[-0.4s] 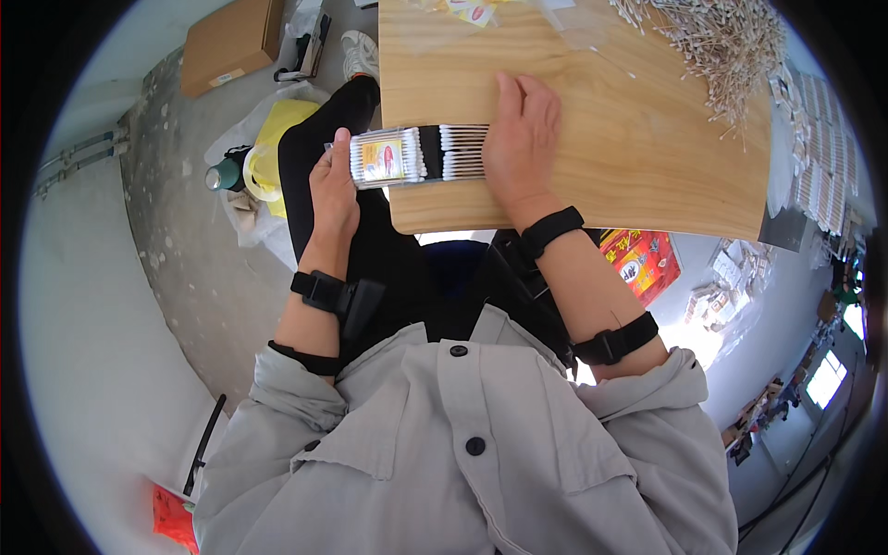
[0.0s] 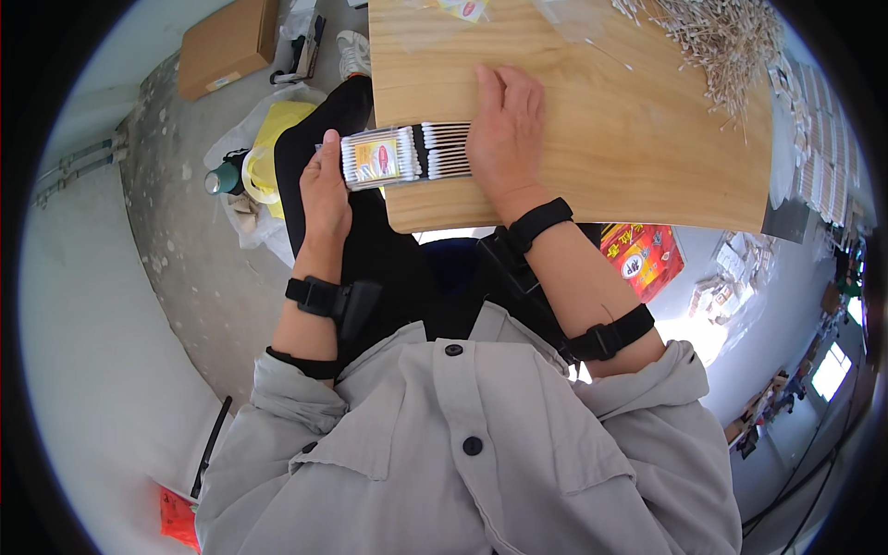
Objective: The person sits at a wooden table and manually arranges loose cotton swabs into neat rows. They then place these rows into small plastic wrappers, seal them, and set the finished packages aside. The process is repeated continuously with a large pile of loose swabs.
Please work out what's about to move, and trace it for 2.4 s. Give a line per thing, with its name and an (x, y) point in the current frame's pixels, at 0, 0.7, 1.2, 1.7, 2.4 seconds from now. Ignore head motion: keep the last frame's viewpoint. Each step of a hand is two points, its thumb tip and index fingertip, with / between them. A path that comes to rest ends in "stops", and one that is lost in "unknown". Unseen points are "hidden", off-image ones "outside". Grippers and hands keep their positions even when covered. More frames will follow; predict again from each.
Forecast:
clear plastic swab wrapper with yellow label: (376, 158) (354, 161) (375, 157) stops
row of cotton swabs: (451, 150) (451, 147) (448, 149) (442, 150) (430, 149)
left hand: (328, 135)/(349, 141) (435, 172)/(442, 134) (328, 132)/(348, 140) (337, 134)/(360, 140) (328, 151)/(309, 143)
right hand: (483, 102)/(481, 70) (480, 99)/(481, 68) (481, 99)/(478, 67) (473, 100)/(473, 69) (456, 97)/(454, 66)

